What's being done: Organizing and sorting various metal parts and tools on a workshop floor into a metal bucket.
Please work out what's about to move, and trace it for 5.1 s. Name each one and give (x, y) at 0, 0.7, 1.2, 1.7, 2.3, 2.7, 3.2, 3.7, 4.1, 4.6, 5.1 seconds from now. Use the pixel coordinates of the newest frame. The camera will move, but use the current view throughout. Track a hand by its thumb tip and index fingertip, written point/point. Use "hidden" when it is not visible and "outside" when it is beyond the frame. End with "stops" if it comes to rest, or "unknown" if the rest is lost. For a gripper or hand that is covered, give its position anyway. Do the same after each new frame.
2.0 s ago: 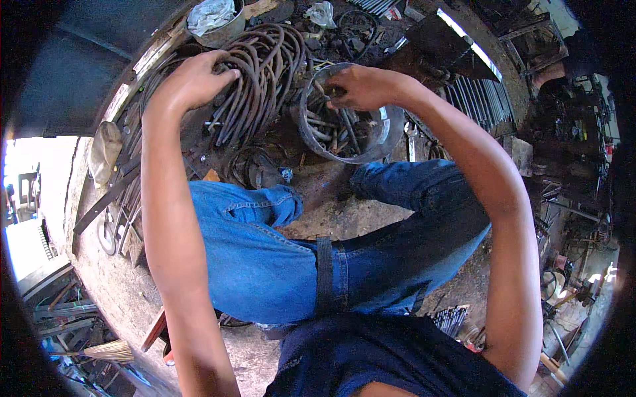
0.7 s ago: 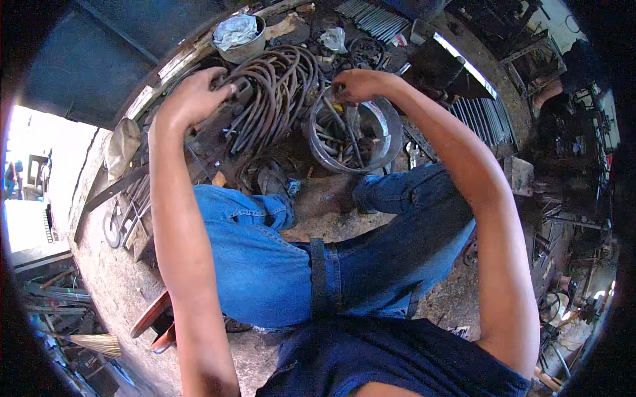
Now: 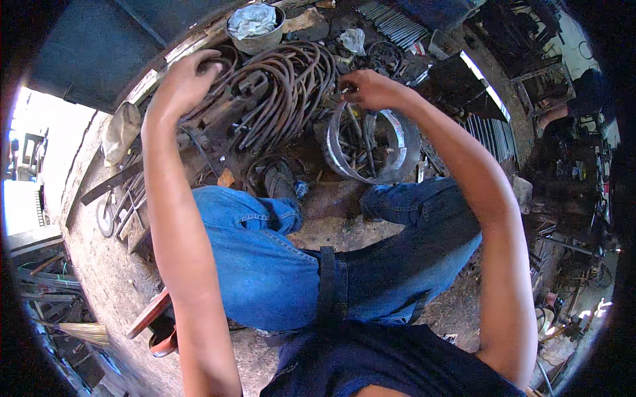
metal bucket: (372, 140) (372, 140) (369, 138) (349, 142) (317, 160) stops
rusty cutting disc: hidden hidden hidden hidden (339, 124) (339, 124) (339, 124) (332, 128) (339, 127) (373, 117) (391, 102)
left hand: (219, 67)/(214, 55) (275, 82)/(263, 70) (342, 131)/(328, 132) (306, 142)/(297, 139) (272, 140)/(255, 133) (306, 86)/(297, 68) (281, 98)/(280, 77) (274, 106)/(271, 86) (273, 133)/(270, 129) (290, 122)/(283, 115) (285, 92)/(276, 77)
right hand: (342, 99)/(342, 87) (399, 107)/(392, 99) (410, 140)/(407, 140) (390, 143)/(393, 139) (358, 130)/(366, 130) (379, 93)/(382, 92) (340, 136)/(343, 135) (340, 135)/(344, 133) (349, 133)/(347, 128) (389, 109)/(393, 106) (381, 113)/(390, 108)

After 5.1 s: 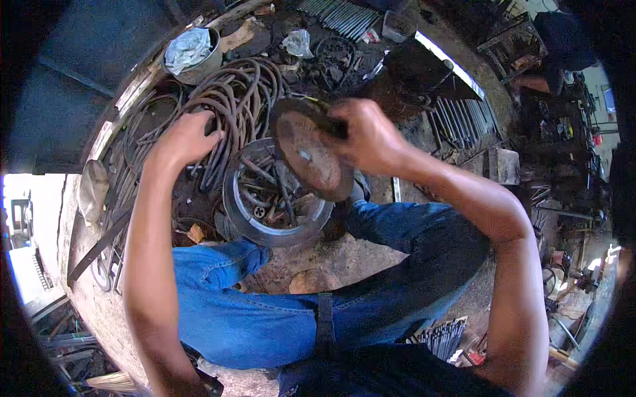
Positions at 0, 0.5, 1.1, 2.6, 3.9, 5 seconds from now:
rusty cutting disc: (311, 151) (300, 186) (298, 192) (294, 186) stops
small metal scrap piece: hidden hidden hidden (284, 109) (259, 153) (234, 180)
left hand: (219, 135)/(208, 118) (207, 147)/(196, 127) (208, 146)/(197, 126) (208, 160)/(195, 144) (214, 153)/(203, 134) (218, 189)/(221, 178)
right hand: (324, 138)/(336, 127) (306, 183)/(298, 161) (299, 190)/(292, 177) (285, 122)/(285, 113) (283, 178)/(273, 164) (259, 197)/(254, 189)

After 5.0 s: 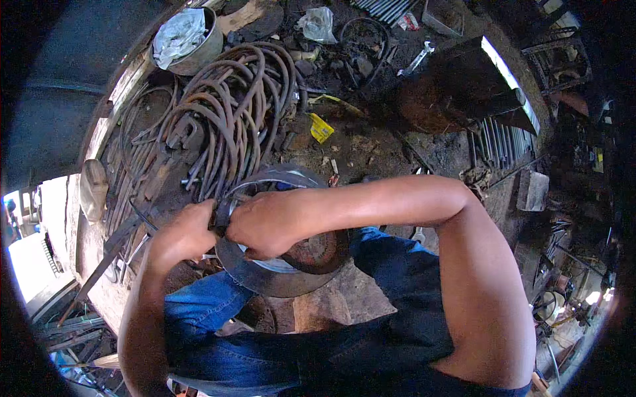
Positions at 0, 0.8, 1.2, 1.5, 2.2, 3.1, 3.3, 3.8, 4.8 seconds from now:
left hand: (203, 237)/(207, 219) (221, 239)/(211, 221) (209, 225)/(195, 230) (202, 238)/(185, 242) (218, 243)/(199, 204) (219, 246)/(207, 204) (212, 247)/(200, 205) (215, 237)/(203, 201) (209, 241)/(196, 204)
right hand: (249, 258)/(244, 242) (281, 302)/(278, 283) (285, 311)/(281, 286) (292, 322)/(287, 295) (255, 110)/(258, 111) (300, 76)/(297, 54) (295, 72)/(297, 54) (278, 71)/(276, 45) (315, 71)/(319, 67)

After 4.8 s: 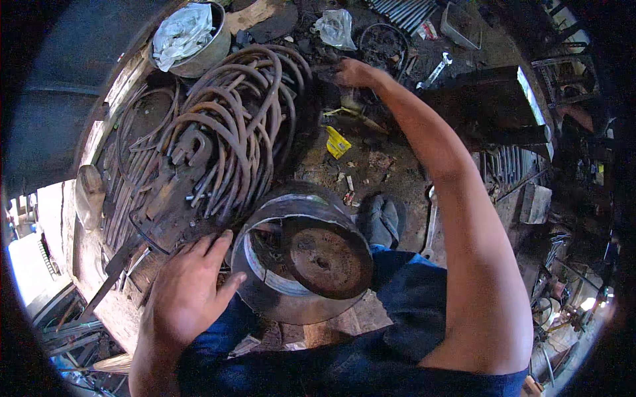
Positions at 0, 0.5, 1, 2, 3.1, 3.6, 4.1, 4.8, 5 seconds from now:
crumpled clear plastic bag: (336, 29) (336, 29) (336, 29) (336, 29) (336, 29) (336, 29) (336, 29) (336, 29) (359, 25)
tarnished metal bracket: (346, 99) (350, 101) (348, 93) (272, 252) stops
dark greasy scrap clump: hidden hidden hidden hidden hidden (389, 37) (386, 168) (284, 272) (284, 272)
left hand: (239, 278)/(222, 236) (254, 263)/(236, 221) (246, 252)/(229, 211) (222, 247)/(206, 211) (214, 245)/(198, 213) (221, 258)/(204, 220) (224, 249)/(204, 206) (229, 266)/(211, 226) (235, 263)/(217, 223)
right hand: (336, 80)/(340, 75) (355, 82)/(357, 74) (350, 97)/(353, 92) (318, 91)/(317, 78) (322, 56)/(327, 56) (384, 52)/(373, 46) (400, 240)/(398, 185) (335, 55)/(339, 50) (349, 41)/(358, 41)

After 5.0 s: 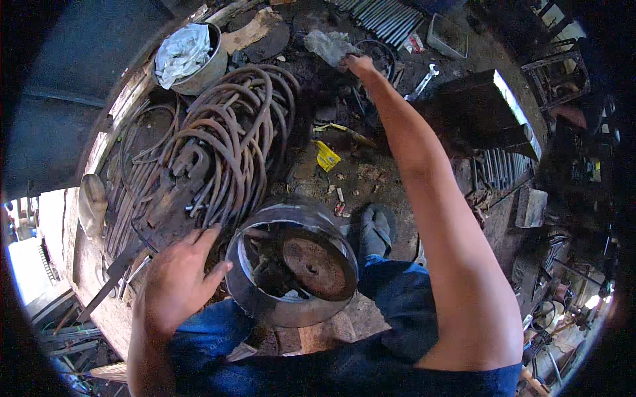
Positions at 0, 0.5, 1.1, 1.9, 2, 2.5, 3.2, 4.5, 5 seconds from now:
crumpled clear plastic bag: (331, 47) (395, 62) (380, 86) stops
left hand: (220, 266)/(205, 231) (225, 262)/(209, 227) (224, 253)/(210, 218) (207, 251)/(196, 222) (204, 252)/(193, 223) (216, 259)/(202, 226) (215, 248)/(202, 219) (214, 258)/(199, 227) (214, 254)/(201, 223)
right hand: (324, 62)/(334, 62) (392, 75)/(397, 74) (321, 83)/(325, 76) (301, 62)/(311, 57) (298, 64)/(307, 60) (307, 79)/(316, 75) (310, 87)/(311, 82) (299, 142)/(285, 128) (275, 107)/(272, 98)

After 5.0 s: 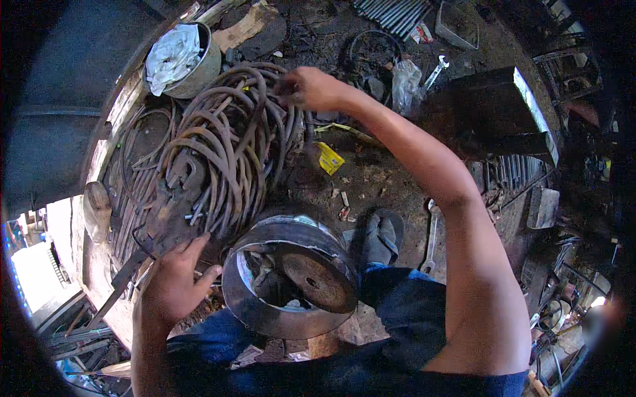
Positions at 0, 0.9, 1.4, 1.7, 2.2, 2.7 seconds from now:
small dark metal ring: hidden hidden hidden hidden (277, 52) (285, 18)
left hand: (213, 272)/(200, 239) (198, 263)/(185, 233) (200, 265)/(189, 234) (199, 258)/(189, 229) (200, 258)/(190, 231) (202, 271)/(189, 241)
right hand: (279, 105)/(276, 94) (282, 61)/(275, 51) (280, 62)/(272, 54) (278, 56)/(272, 49) (285, 63)/(277, 57) (290, 25)/(289, 11)

